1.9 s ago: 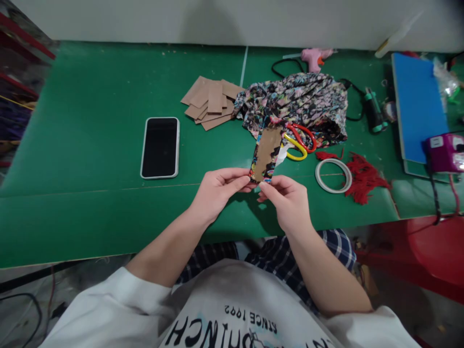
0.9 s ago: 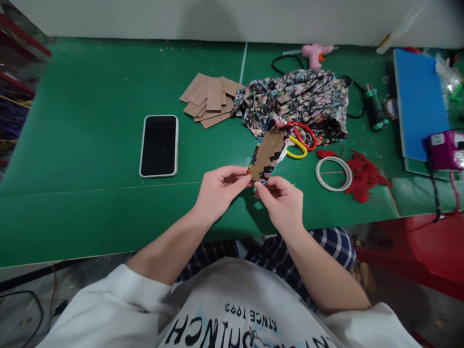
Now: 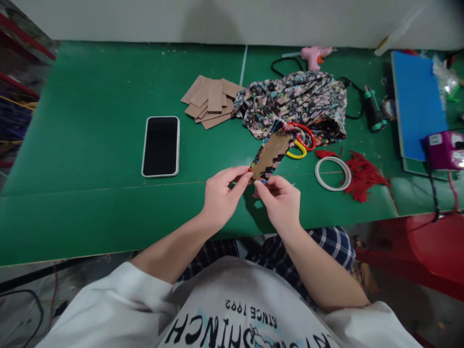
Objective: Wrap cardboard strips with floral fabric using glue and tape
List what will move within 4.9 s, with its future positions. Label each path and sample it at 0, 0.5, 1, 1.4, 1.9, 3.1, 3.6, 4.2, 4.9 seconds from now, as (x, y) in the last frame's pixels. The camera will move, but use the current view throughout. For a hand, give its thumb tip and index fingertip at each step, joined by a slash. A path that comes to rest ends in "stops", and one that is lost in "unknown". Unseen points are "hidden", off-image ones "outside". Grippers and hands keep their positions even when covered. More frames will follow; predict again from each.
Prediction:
cardboard strip wrapped in floral fabric: (273, 153) (272, 158) (265, 157) (261, 155) (265, 160) (259, 163) (253, 165) (258, 168) (249, 167)
left hand: (251, 174)/(251, 169) (249, 186)/(251, 172) (247, 185)/(245, 176) (249, 186)/(244, 180) (247, 186)/(245, 180) (248, 190)/(244, 179) (240, 190)/(236, 180) (244, 198)/(244, 185) (247, 195)/(240, 185)
right hand: (255, 183)/(262, 192) (254, 189)/(256, 192) (253, 192)/(255, 191) (253, 190)/(255, 189) (252, 189)/(254, 190) (249, 190)/(251, 192) (253, 199)/(252, 195) (253, 196)/(257, 201) (252, 198)/(252, 199)

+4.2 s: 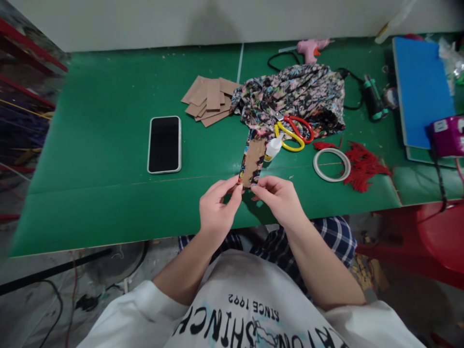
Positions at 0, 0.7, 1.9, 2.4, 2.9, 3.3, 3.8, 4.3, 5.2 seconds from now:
cardboard strip wrapped in floral fabric: (254, 159) (245, 160) (254, 165) (245, 167) (234, 164) (227, 161) (234, 152) (239, 151) (234, 155)
left hand: (241, 188)/(241, 177) (244, 186)/(238, 177) (247, 190)/(242, 175) (243, 191)/(231, 177) (240, 188)/(228, 178) (240, 177)/(233, 175) (249, 175)/(249, 171) (249, 179)/(252, 170) (211, 152)/(221, 142)
right hand: (250, 187)/(254, 192) (249, 189)/(250, 191) (247, 188)/(253, 197) (270, 174)/(266, 171) (271, 174)/(273, 194) (263, 177)/(259, 175) (277, 171)/(279, 193) (271, 176)/(267, 178) (258, 179)/(255, 183)

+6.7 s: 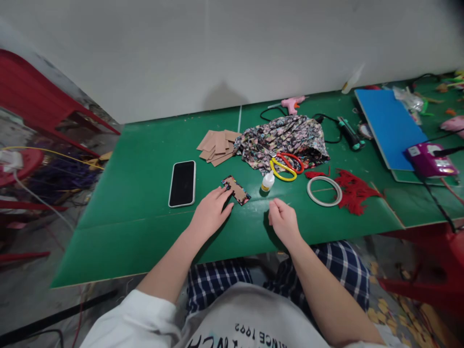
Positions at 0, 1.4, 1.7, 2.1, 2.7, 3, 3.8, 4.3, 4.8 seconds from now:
plain cardboard strip: (220, 142) (219, 142) (221, 181) (215, 193) (225, 195) (226, 196) (228, 190) (236, 189) (237, 190)
small white glue bottle: (268, 183) (282, 171) (319, 152) (352, 142) (336, 148) stops
left hand: (233, 204)/(232, 192) (221, 147)/(219, 140) (219, 183)/(213, 180) (211, 198)/(210, 196) (224, 203)/(220, 193) (225, 203)/(213, 185) (225, 198)/(212, 182) (234, 198)/(231, 183) (235, 198)/(233, 185)
right hand: (270, 202)/(271, 216) (274, 178)/(277, 174) (308, 155)/(313, 154) (340, 147)/(349, 148) (325, 155)/(334, 154) (323, 156)/(333, 153) (252, 190)/(250, 187) (244, 194)/(241, 191) (245, 194)/(241, 192)

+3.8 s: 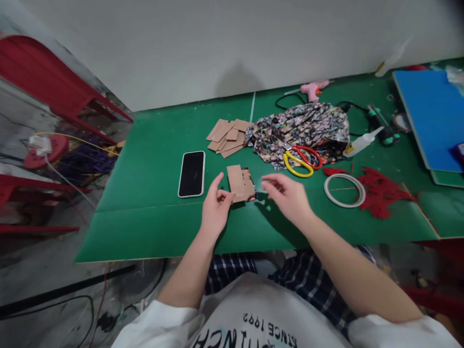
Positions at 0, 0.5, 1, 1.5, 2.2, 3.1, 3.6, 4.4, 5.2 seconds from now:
cardboard strip wrapped in floral fabric: (249, 186) hidden hidden hidden (240, 172) (238, 171) stops
plain cardboard strip: (237, 184) (245, 183) (246, 183) (247, 183) (305, 154) (305, 183) hidden hidden (348, 242)
red and yellow scissors: (296, 156) (296, 156) (296, 156) (296, 156) (296, 156) (294, 154) (330, 148) (461, 128) (331, 166)
large floral fabric piece: (299, 132) (299, 132) (299, 132) (299, 132) (299, 132) (303, 132) (301, 134) (303, 145) (289, 149)
left hand: (234, 192)/(221, 174) (243, 192)/(240, 176) (244, 192)/(243, 178) (246, 192)/(245, 179) (261, 192)/(264, 178) (263, 140)/(264, 138) (259, 132)/(258, 122) (266, 145)/(270, 145) (277, 174)/(283, 167)
right hand: (264, 185)/(261, 182) (254, 188)/(251, 185) (255, 188)/(251, 186) (255, 189)/(253, 187) (311, 158)/(311, 162) (305, 166)/(312, 164) unknown

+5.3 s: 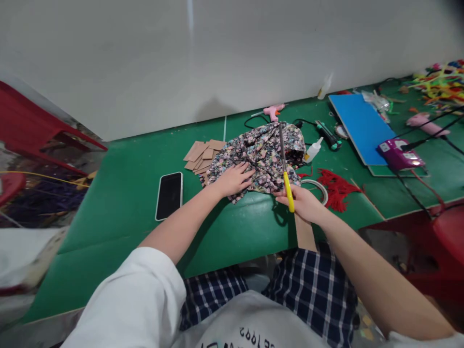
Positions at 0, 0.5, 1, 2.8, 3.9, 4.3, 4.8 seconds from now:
plain cardboard strip: (304, 232) (293, 214) (263, 207) (234, 208) (240, 207) (233, 207) (225, 204)
red and yellow scissors: (286, 171) (288, 152) (278, 150) (255, 186) (261, 187) (261, 189) (265, 197)
left hand: (251, 182)/(256, 172) (244, 220)/(243, 198) (238, 216)/(237, 206) (226, 203)/(214, 183) (232, 201)/(232, 203) (237, 208)/(234, 205) (230, 205)/(228, 202)
right hand: (277, 199)/(279, 196) (281, 181)/(284, 180) (270, 175)/(275, 178) (245, 200)/(246, 211) (250, 203)/(251, 211) (249, 205)/(250, 212) (258, 213)/(258, 205)

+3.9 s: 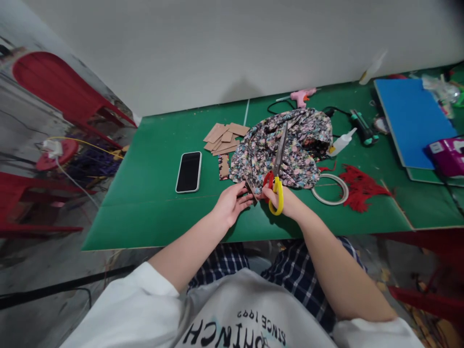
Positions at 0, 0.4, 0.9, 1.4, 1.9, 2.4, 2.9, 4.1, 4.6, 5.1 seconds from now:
plain cardboard strip: (252, 190) (245, 190) (238, 186) (234, 189) (235, 195) (242, 196) (246, 202) hidden (235, 224) (246, 202)
red and yellow scissors: (276, 174) (275, 175) (279, 183) (292, 236) (301, 238) (275, 188) (277, 189) hidden (268, 200) (283, 191)
large floral fabric piece: (281, 148) (282, 149) (282, 149) (279, 150) (275, 150) (275, 149) (277, 150) (278, 153) (273, 156) (270, 153)
left hand: (245, 184)/(245, 186) (249, 192)/(246, 189) (243, 187)/(241, 185) (238, 191)/(236, 191) (237, 195)/(239, 194) (247, 198)/(249, 196) (238, 182)/(232, 178) (246, 183)/(241, 175) (229, 188)/(230, 181) (224, 189)/(225, 178)
right hand: (262, 188)/(262, 196) (261, 189)/(261, 197) (270, 197)/(270, 191) (299, 244)/(293, 257) (295, 254)/(308, 259) (252, 200)/(264, 201) (254, 202)/(265, 201) unknown

